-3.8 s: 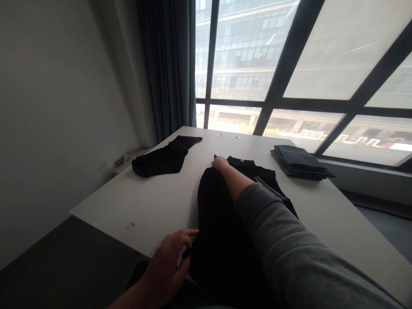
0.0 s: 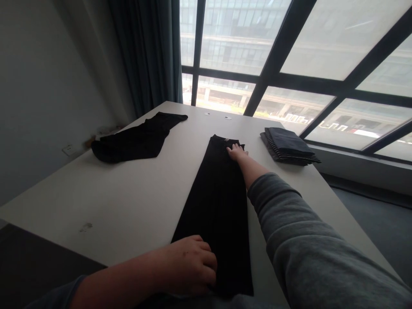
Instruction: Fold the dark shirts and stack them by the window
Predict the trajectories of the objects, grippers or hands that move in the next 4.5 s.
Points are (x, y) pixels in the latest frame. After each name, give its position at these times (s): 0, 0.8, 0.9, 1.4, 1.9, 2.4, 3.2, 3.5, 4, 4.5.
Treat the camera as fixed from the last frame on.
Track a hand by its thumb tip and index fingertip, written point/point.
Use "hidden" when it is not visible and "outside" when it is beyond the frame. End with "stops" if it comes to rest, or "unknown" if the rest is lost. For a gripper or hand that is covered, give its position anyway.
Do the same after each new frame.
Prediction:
black shirt with white neck label: (219, 206) (219, 207) (218, 206) (220, 208) (225, 222) (230, 203) (225, 191) (226, 189) (225, 186) (224, 199)
left hand: (211, 292)/(208, 285) (156, 261)/(176, 256) (155, 259)/(176, 258) (167, 251)/(181, 255) (182, 279)/(190, 284) (197, 204)/(196, 201) (199, 192)/(199, 189) (218, 218)/(218, 202) (219, 221)/(222, 201) (215, 237)/(220, 214)
right hand: (227, 147)/(233, 144) (249, 257)/(233, 251) (257, 282)/(235, 271) (248, 287)/(229, 270) (268, 308)/(253, 298) (263, 218)/(257, 219) (250, 210)/(248, 201) (229, 222)/(227, 203) (224, 224)/(225, 202) (222, 244)/(223, 216)

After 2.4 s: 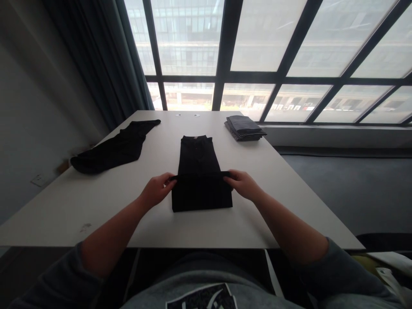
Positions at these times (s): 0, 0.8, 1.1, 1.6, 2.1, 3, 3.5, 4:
black shirt with white neck label: (200, 174) (200, 171) (199, 169) (199, 168) (199, 176) (201, 196) (200, 193) (201, 192)
left hand: (176, 181)/(176, 181) (179, 178)/(180, 176) (197, 191)/(196, 181) (199, 194)/(200, 179) (198, 206)/(199, 189) (187, 143)/(182, 136) (189, 141)/(187, 137) (185, 152)/(185, 150)
right hand: (224, 178)/(222, 181) (221, 179)/(218, 174) (206, 192)/(203, 179) (203, 195)/(202, 180) (203, 208)/(202, 189) (208, 145)/(207, 140) (208, 144)/(207, 136) (214, 151)/(209, 149)

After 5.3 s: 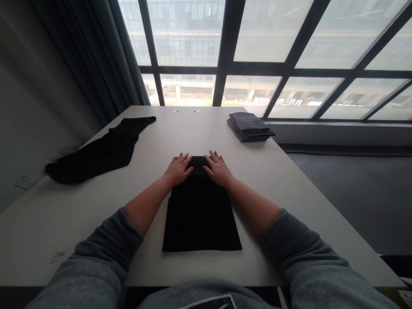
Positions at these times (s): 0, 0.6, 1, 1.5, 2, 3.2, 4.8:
black shirt with white neck label: (201, 206) (197, 209) (201, 238) (205, 201) (206, 198) (199, 208) hidden
left hand: (192, 168)/(192, 156) (169, 238)/(181, 235) (164, 248)/(176, 248) (179, 172)/(177, 173) (201, 182)/(200, 171) (198, 179)/(197, 180) (192, 182)/(196, 180)
right hand: (204, 167)/(205, 155) (234, 235)/(216, 229) (241, 252)/(227, 246) (226, 173)/(223, 169) (210, 183)/(208, 172) (213, 187)/(211, 166) unknown

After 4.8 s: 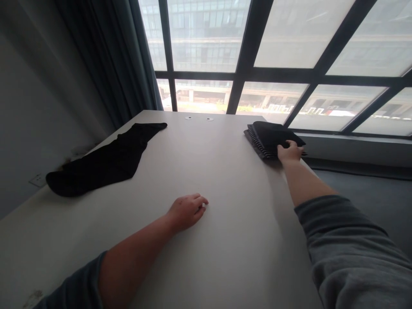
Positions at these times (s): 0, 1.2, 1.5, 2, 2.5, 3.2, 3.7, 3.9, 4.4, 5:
black polo shirt with chest logo: (108, 160) (105, 161) (152, 181) (186, 243) (201, 237) (198, 239) (195, 229) (190, 224) (197, 235) (194, 245)
left hand: (202, 208)/(207, 206) (133, 171)/(139, 167) (171, 217)/(181, 212) (65, 240)/(78, 223) (169, 189)/(162, 176) (152, 169)/(151, 171) (142, 162)/(140, 164) (138, 161)/(134, 158) (190, 230)/(191, 207) (156, 264)/(166, 239)

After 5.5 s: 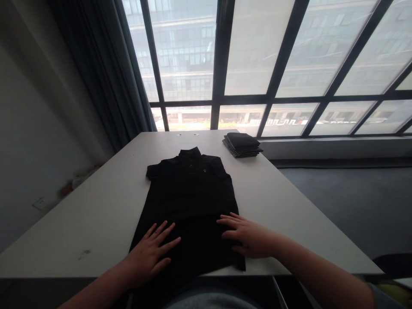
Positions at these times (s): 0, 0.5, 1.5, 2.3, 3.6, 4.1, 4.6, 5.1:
black polo shirt with chest logo: (191, 215) (193, 221) (195, 220) (201, 216) (200, 209) (200, 207) (199, 220) (199, 227)
left hand: (170, 259)/(182, 239) (163, 266)/(177, 249) (172, 220)/(177, 212) (181, 169)/(177, 164) (184, 158)/(178, 154) (187, 159)/(188, 155) (177, 179)/(183, 176) (191, 189)/(192, 179)
right hand: (236, 250)/(220, 241) (255, 275)/(234, 263) (228, 213)/(219, 207) (228, 165)/(233, 163) (219, 166)/(225, 162) (220, 164)/(221, 159) (206, 188)/(197, 174) (201, 184)/(199, 178)

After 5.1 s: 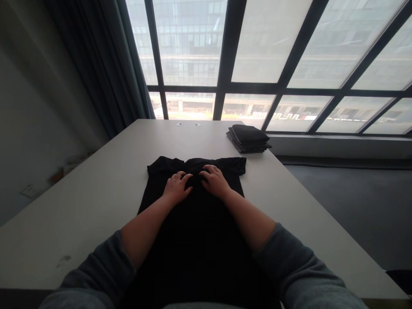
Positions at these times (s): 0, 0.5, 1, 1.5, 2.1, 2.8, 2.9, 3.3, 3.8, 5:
left hand: (190, 188)/(191, 176) (188, 178)/(189, 174) (179, 180)/(182, 176) (185, 175)/(184, 172) (194, 187)/(193, 182) (180, 173)/(179, 173) (179, 172)/(177, 172) (179, 172)/(177, 173) (182, 174)/(180, 176) (184, 176)/(181, 168)
right hand: (202, 182)/(199, 175) (206, 177)/(201, 169) (212, 179)/(209, 178) (220, 177)/(220, 173) (221, 172)/(222, 178) (218, 178)/(219, 175) (218, 179)/(219, 176) (214, 181)/(218, 177) (212, 181)/(215, 183) (213, 190)/(209, 179)

